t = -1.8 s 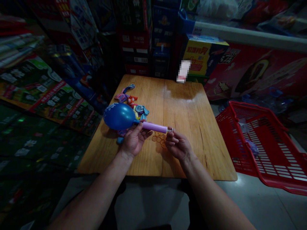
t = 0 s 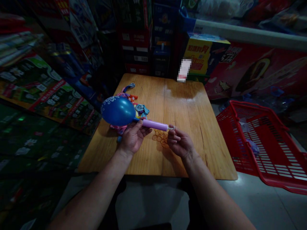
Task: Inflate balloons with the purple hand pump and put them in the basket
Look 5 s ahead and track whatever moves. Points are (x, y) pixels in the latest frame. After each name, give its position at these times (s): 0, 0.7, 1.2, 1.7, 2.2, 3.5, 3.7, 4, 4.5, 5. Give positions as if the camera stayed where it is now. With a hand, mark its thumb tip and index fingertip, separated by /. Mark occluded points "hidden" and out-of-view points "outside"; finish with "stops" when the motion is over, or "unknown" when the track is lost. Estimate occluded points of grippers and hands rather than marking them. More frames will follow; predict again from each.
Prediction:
dark blue patterned balloon: (118, 111) (117, 113) (117, 114) (107, 104) (110, 110) hidden hidden hidden hidden outside
purple hand pump: (155, 125) (156, 126) (156, 128) (162, 122) (147, 127) (150, 128) stops
left hand: (140, 122)/(142, 118) (142, 123)/(144, 120) (145, 124)/(147, 121) (125, 116)/(128, 114) (130, 118)/(133, 118) unknown
right hand: (174, 128)/(173, 127) (173, 128)/(172, 128) (166, 129)/(165, 132) (165, 126)/(167, 125) (147, 135)/(150, 131) unknown

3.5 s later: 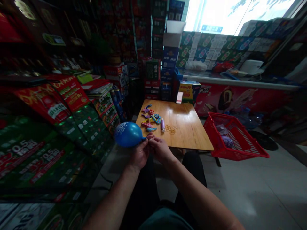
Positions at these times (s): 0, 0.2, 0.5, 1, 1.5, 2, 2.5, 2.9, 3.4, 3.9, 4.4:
dark blue patterned balloon: (128, 135) (136, 137) (145, 153) (154, 167) (155, 159) (160, 152) (158, 148) (162, 144) (170, 142) (172, 150) (169, 146)
orange rubber band: hidden hidden hidden hidden hidden hidden (172, 128) (172, 128) (174, 125) (177, 131) (169, 135)
left hand: (148, 139)/(151, 137) (151, 149)/(153, 146) (149, 157)/(150, 148) (158, 158)/(159, 153) (160, 151)/(162, 151) (161, 141)/(162, 143) (161, 140)/(161, 141) (162, 134)/(163, 136) (172, 129)/(171, 130) (174, 135)/(172, 135) (169, 132)/(167, 132)
right hand: (148, 140)/(151, 144) (150, 141)/(152, 144) (151, 148)/(153, 151) (159, 154)/(159, 157) (162, 150)/(163, 152) (164, 141)/(164, 142) (168, 134)/(168, 136) (173, 130)/(172, 131) (174, 124)/(176, 128) (176, 129)/(176, 133) (171, 136)/(172, 137)

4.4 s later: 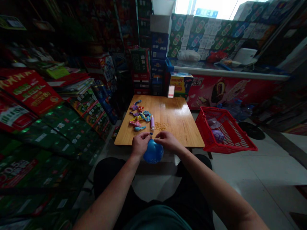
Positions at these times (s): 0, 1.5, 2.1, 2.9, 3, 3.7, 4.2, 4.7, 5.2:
dark blue patterned balloon: (153, 151) (146, 153) (150, 154) (149, 151) (149, 151) (153, 155) (151, 151) (149, 153) (149, 154)
left hand: (153, 135)/(151, 134) (153, 140)/(151, 136) (148, 137)/(147, 136) (152, 141)/(154, 137) (152, 140)/(153, 136) (153, 142)/(154, 140) (150, 140)/(149, 139) (152, 142)/(153, 141) (153, 144)/(152, 141)
right hand: (155, 140)/(157, 140) (147, 137)/(149, 141) (155, 138)/(160, 139) (152, 135)/(153, 138) (152, 136)/(153, 138) (151, 139)/(152, 143) (154, 138)/(156, 142) (151, 139)/(154, 142) (151, 139)/(154, 143)

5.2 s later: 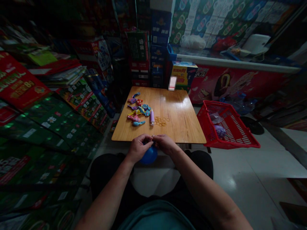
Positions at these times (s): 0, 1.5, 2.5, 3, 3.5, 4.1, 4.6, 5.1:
dark blue patterned balloon: (148, 154) (158, 139) (205, 124) (211, 119) (209, 119) (209, 119) (209, 119) hidden
left hand: (153, 142)/(152, 140) (163, 131)/(159, 128) (223, 120)/(219, 115) (227, 116)/(223, 110) (213, 120)/(210, 118) (145, 145)/(142, 141) (104, 168)/(102, 164) (138, 128)/(139, 127)
right hand: (151, 137)/(154, 141) (179, 131)/(178, 134) unknown

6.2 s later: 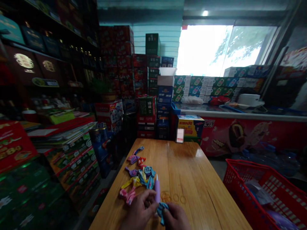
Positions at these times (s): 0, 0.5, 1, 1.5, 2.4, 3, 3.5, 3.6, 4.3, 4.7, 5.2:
purple hand pump: (157, 190) (157, 190) (157, 190) (157, 190) (157, 190) (161, 193) (162, 195) (163, 194) (161, 203) (160, 204) (161, 200)
light blue balloon: (162, 210) (168, 209) (173, 203) (165, 208) (159, 192) (149, 185) (143, 181) (141, 179) (143, 180) (145, 181) (147, 182)
left hand: (156, 204)/(157, 199) (143, 191)/(144, 190) (148, 173)/(150, 173) (166, 199)/(166, 201) (160, 197)/(162, 204) (151, 190)/(150, 190) (145, 186)/(143, 183) (143, 184)/(141, 182) (146, 184)/(144, 181) (148, 186)/(146, 183) (148, 186)/(148, 184)
right hand: (161, 207)/(161, 216) (165, 205)/(167, 214) (169, 199)/(172, 204) (163, 210)/(166, 207) (161, 200)/(160, 200) (158, 201)/(158, 198) (164, 203)/(165, 202) (166, 201)/(166, 202) (168, 208)/(167, 210) (168, 207)/(166, 212) (170, 206)/(168, 212)

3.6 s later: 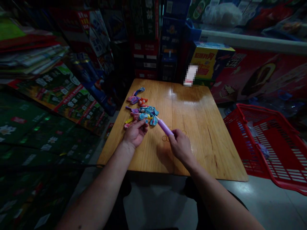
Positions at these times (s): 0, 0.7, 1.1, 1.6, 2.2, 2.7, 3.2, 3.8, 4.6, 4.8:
purple hand pump: (166, 128) (166, 134) (165, 134) (166, 132) (166, 132) (165, 129) (165, 129) (159, 120) (155, 117) (168, 124)
light blue balloon: (143, 117) (146, 117) (149, 118) (151, 119) (153, 120) (142, 119) (142, 119) (136, 117) (130, 115) (142, 119)
left hand: (146, 121)/(144, 118) (149, 120)/(147, 118) (151, 122)/(149, 120) (151, 122)/(151, 121) (154, 127)/(154, 123) (151, 124)/(151, 122) (152, 123)/(152, 121) (145, 117)/(146, 114) (144, 116)/(145, 112) (153, 121)/(154, 117)
right hand: (170, 134)/(170, 135) (173, 140)/(171, 141) (173, 139)/(171, 142) (175, 139)/(173, 142) (174, 137)/(172, 141) (172, 135)/(171, 131) (172, 137)/(171, 131) (184, 125)/(183, 127) (187, 125)/(186, 124) (181, 127)/(181, 127)

